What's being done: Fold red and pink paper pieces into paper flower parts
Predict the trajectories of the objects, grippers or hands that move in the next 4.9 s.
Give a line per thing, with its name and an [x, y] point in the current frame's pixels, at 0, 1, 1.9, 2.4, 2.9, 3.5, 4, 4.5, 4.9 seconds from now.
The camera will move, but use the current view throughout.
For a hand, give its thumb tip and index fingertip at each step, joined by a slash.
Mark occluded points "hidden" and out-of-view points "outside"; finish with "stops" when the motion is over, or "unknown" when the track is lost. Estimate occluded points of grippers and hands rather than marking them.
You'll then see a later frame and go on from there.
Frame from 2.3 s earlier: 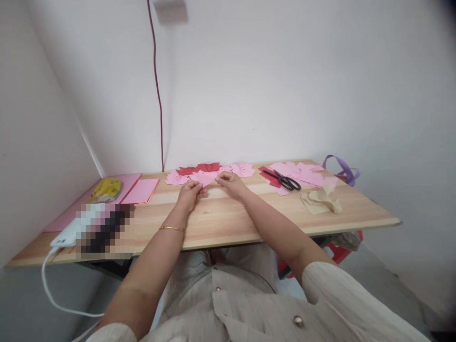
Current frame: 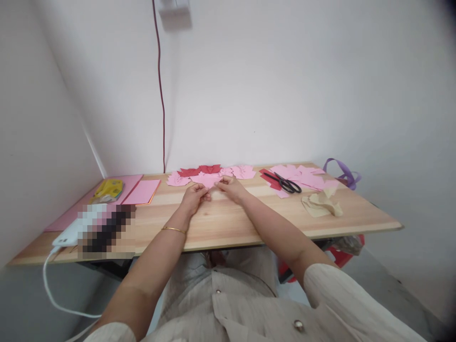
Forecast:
folded pink paper piece: [208, 181] [209, 181] [212, 193] [209, 189] [207, 194] [211, 192] [214, 190] stops

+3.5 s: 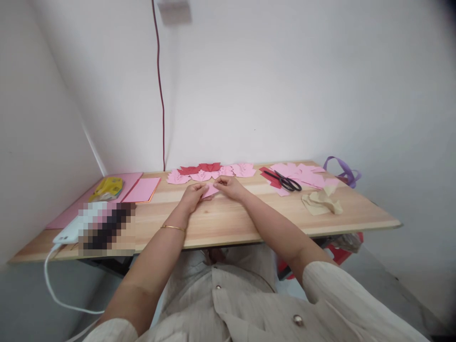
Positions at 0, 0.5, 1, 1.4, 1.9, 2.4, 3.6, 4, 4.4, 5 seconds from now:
folded pink paper piece: [211, 190] [214, 188] [214, 184] [214, 187] [215, 189] [216, 189] [212, 192] [211, 182] [215, 190] [211, 181]
right hand: [214, 186]/[216, 187] [214, 184]/[215, 185] [218, 179]/[218, 181] [215, 184]/[215, 185] [213, 186]/[214, 188] [216, 181]/[220, 186] [216, 183]/[229, 186] [211, 185]/[217, 187] [215, 183]/[217, 184] [214, 181]/[216, 181]

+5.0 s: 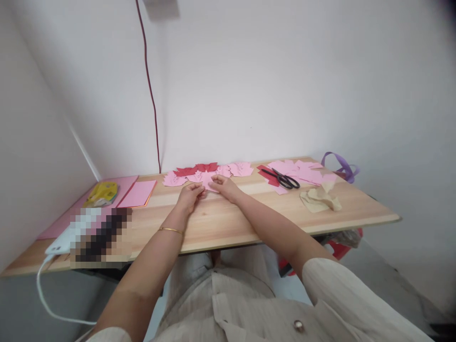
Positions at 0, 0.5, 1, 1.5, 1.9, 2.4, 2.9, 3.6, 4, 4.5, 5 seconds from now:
folded pink paper piece: [207, 182] [205, 180] [203, 175] [204, 174] [206, 175] [205, 182] [199, 180] [196, 176] [196, 177] [200, 177] [200, 178]
left hand: [207, 188]/[204, 188] [205, 184]/[202, 185] [200, 181]/[198, 181] [201, 178]/[199, 177] [205, 183]/[203, 175] [203, 180]/[202, 179] [200, 178]/[199, 180] [199, 179]/[197, 178] [201, 179]/[199, 181] [202, 180]/[201, 179] [205, 180]/[204, 181]
right hand: [211, 182]/[213, 183] [202, 180]/[206, 179] [206, 169]/[206, 173] [207, 171]/[206, 174] [210, 177]/[208, 169] [207, 179]/[207, 171] [205, 183]/[205, 181] [206, 178]/[208, 179] [204, 182]/[201, 181] [204, 181]/[206, 181] [205, 180]/[207, 182]

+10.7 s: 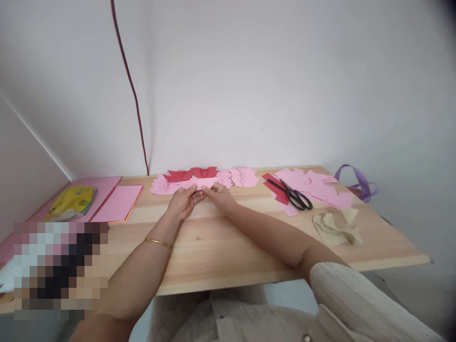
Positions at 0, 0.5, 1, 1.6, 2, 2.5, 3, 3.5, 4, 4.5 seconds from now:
left hand: [199, 185]/[198, 187] [199, 186]/[197, 188] [198, 188]/[195, 190] [199, 187]/[197, 189] [194, 187]/[192, 190] [196, 189]/[195, 191] [199, 194]/[195, 192] [199, 194]/[196, 187] [201, 197]/[198, 187] [201, 198]/[199, 188]
right hand: [204, 187]/[206, 192] [205, 189]/[206, 192] [206, 188]/[206, 192] [205, 188]/[209, 195] [210, 186]/[211, 191] [204, 191]/[203, 186] [204, 198]/[200, 197] stops

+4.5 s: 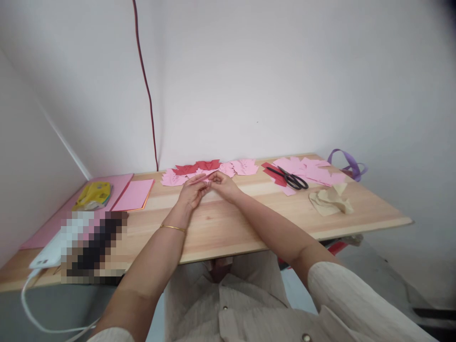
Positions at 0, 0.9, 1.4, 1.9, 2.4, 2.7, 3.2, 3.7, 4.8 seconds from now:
left hand: [208, 184]/[205, 176] [208, 184]/[205, 181] [203, 186]/[200, 184] [207, 184]/[207, 182] [208, 181]/[208, 180] [209, 181]/[209, 179] [209, 182]/[206, 183] stops

